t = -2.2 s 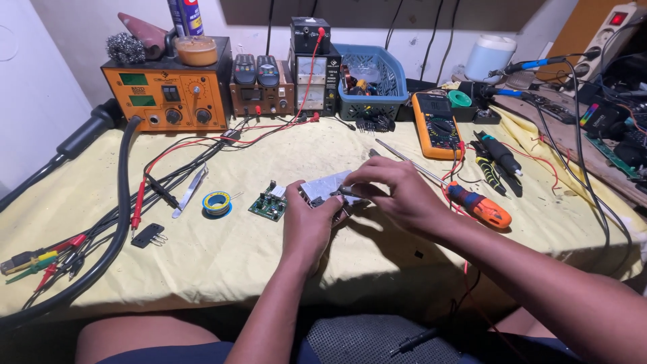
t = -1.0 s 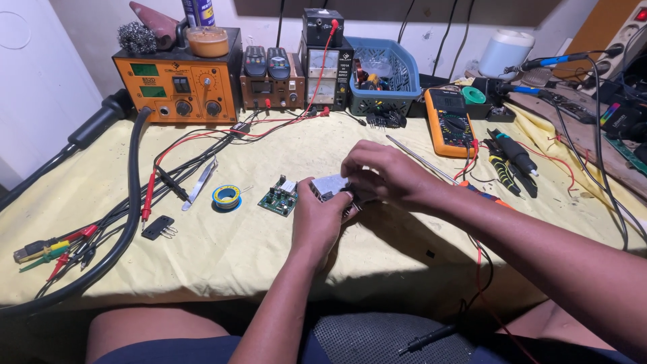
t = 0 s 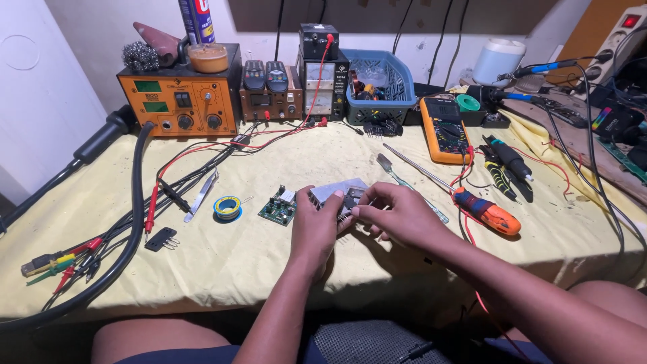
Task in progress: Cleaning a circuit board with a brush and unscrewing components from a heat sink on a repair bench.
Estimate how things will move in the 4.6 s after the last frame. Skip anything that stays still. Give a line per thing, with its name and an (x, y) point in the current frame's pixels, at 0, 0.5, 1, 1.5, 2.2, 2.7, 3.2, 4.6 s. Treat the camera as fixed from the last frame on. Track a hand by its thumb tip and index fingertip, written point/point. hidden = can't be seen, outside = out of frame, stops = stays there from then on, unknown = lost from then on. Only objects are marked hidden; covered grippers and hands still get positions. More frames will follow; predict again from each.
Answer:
black power transistor: (353, 199) (352, 200) (354, 204) (382, 189) (384, 200) stops
small translucent insulator sheet: hidden hidden hidden hidden (351, 200) (355, 200) (400, 188) (402, 148)
left hand: (343, 190)/(316, 188) (341, 191)/(318, 185) (346, 203)/(320, 189) (344, 205)/(325, 190) (340, 191)/(315, 184) stops
right hand: (355, 212)/(359, 209) (354, 211)/(360, 207) (360, 212)/(361, 204) (388, 198)/(393, 190) (389, 198)/(387, 198) (364, 202)/(367, 207) (408, 189)/(411, 194) (409, 154)/(412, 154)

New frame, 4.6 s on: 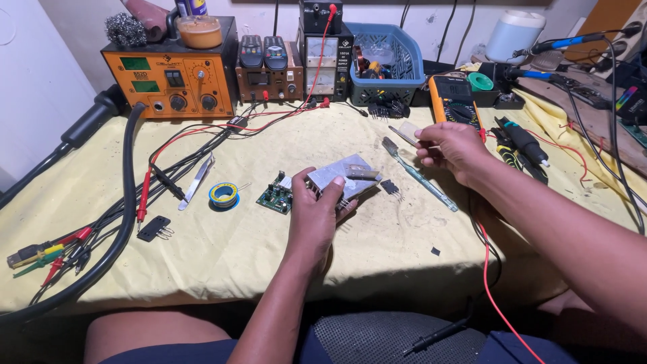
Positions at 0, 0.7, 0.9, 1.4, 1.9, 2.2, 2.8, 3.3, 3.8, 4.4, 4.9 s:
finned aluminium heat sink: (342, 179) (344, 174) (342, 176) (346, 176) (347, 177) (347, 177) (341, 169) (332, 163) (339, 167) stops
long screwdriver with orange and blue handle: (455, 171) (455, 171) (455, 171) (455, 171) (455, 171) (463, 175) (478, 169) (483, 151) (478, 193) stops
small translucent insulator sheet: (409, 130) (394, 111) hidden hidden hidden hidden hidden hidden hidden hidden hidden
left hand: (339, 179)/(313, 170) (344, 178)/(320, 164) (348, 187)/(321, 163) (347, 198)/(323, 163) (349, 200)/(326, 164) (349, 193)/(328, 163) (342, 189)/(313, 158) (339, 186)/(313, 153) (346, 202)/(326, 156) (352, 202)/(333, 147) (354, 201)/(333, 148)
right hand: (417, 137)/(420, 137) (400, 106)/(401, 109) (407, 104)/(409, 106) (432, 173)/(427, 172) (457, 181)/(455, 166) (465, 190)/(466, 175) (491, 182)/(490, 176) (554, 157)/(559, 157) (549, 168)/(562, 183) (547, 172)/(562, 188) (546, 173)/(556, 186)

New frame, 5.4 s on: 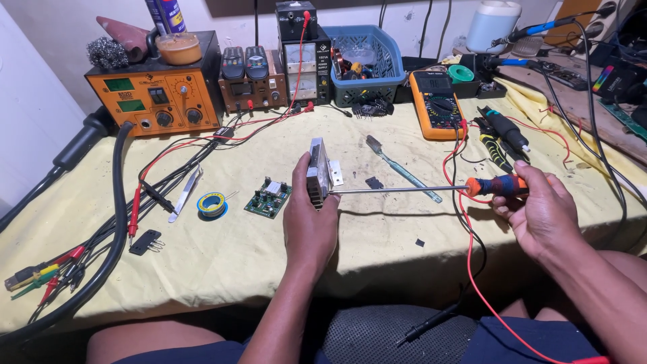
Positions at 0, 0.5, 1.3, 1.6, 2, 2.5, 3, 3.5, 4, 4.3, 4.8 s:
long screwdriver with orange and blue handle: (451, 189) (450, 188) (448, 188) (446, 191) (446, 185) (451, 178) (451, 180) (452, 176) stops
left hand: (333, 198)/(310, 154) (331, 200)/(308, 155) (327, 201)/(306, 157) (327, 201)/(305, 159) (325, 200)/(303, 158) (325, 198)/(300, 158) (325, 198)/(300, 158) (324, 198)/(299, 159) (323, 197)/(297, 159) stops
right hand: (516, 162)/(526, 173) (514, 156)/(523, 174) (530, 176)/(518, 173) (529, 160)/(506, 185) (530, 150)/(513, 171) (533, 166)/(528, 151) (530, 156)/(522, 163) (533, 155)/(524, 155) (532, 155)/(532, 152) (531, 154)/(527, 160) (538, 177)/(538, 156)

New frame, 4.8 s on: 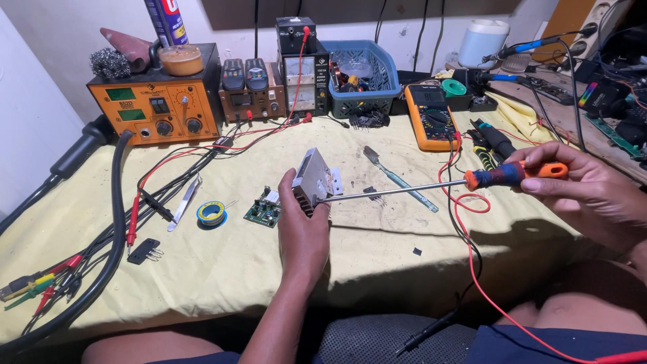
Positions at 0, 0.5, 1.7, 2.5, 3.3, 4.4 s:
long screwdriver with orange and blue handle: (449, 183) (449, 152) (423, 175) stops
left hand: (322, 205)/(295, 172) (323, 197)/(289, 176) (333, 200)/(300, 173) (336, 207)/(302, 175) (340, 201)/(303, 175) (334, 198)/(302, 171)
right hand: (530, 187)/(529, 167) (501, 168)/(507, 151) (320, 194)/(324, 197) (322, 201)/(331, 199) (317, 199)/(328, 200) (330, 187)/(330, 187)

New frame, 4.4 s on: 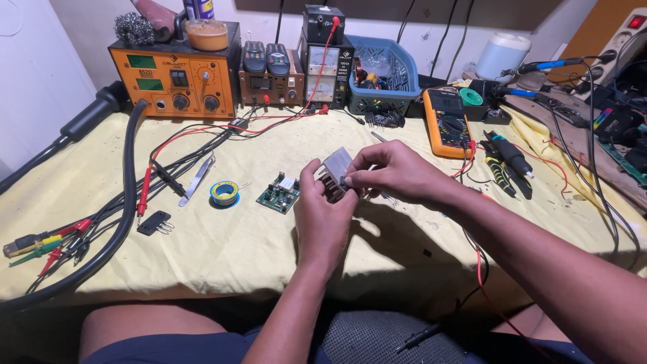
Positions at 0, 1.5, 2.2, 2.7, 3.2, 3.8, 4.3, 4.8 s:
finned aluminium heat sink: (337, 173) (337, 162) (330, 162) (319, 166) (327, 180) (334, 185) (339, 179) (338, 173)
long screwdriver with orange and blue handle: (437, 178) (437, 178) (437, 178) (437, 178) (437, 178) (446, 181) (453, 177) (484, 132)
left hand: (353, 191)/(320, 162) (347, 179)/(324, 173) (330, 181)/(322, 172) (326, 180)/(313, 176) (329, 182)/(296, 187) (322, 181)/(304, 192) (325, 182)/(314, 188) (334, 184)/(313, 176)
right hand: (349, 181)/(348, 181) (346, 167)/(347, 169) (331, 167)/(333, 171) (337, 167)/(333, 169) (421, 186)/(414, 180) (459, 182)/(454, 172) (463, 193)/(463, 183) (522, 156)/(534, 149)

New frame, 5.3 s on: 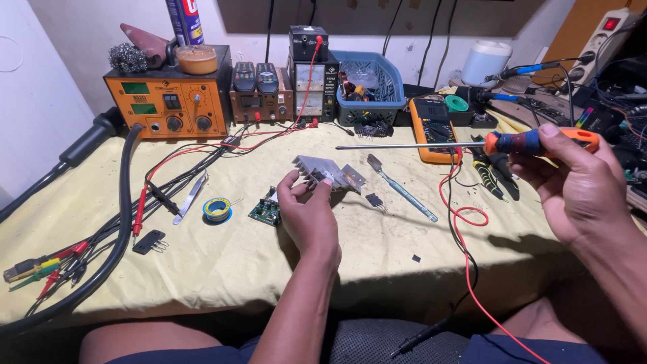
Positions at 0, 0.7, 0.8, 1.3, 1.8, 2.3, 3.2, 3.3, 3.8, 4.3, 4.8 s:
finned aluminium heat sink: (323, 173) (326, 170) (329, 170) (336, 168) stops
long screwdriver with orange and blue handle: (473, 144) (474, 146) (473, 145) (481, 154) (479, 157) (479, 159) (476, 167) (474, 168) (482, 149) (478, 143) (478, 127)
left hand: (325, 180)/(300, 173) (327, 177)/(317, 174) (329, 177)/(320, 174) (338, 178)/(329, 174) (339, 180)/(332, 176) (339, 182)/(332, 178) (341, 186)/(333, 180) stops
right hand: (544, 129)/(557, 131) (549, 125)/(562, 127) (547, 121)/(562, 124) (561, 134)/(572, 140) (557, 136)/(566, 140) (552, 138)/(558, 140) (549, 148)/(544, 150) (546, 149)/(546, 152) (528, 120)/(537, 123) (475, 130)/(484, 120) (471, 125)/(483, 121)

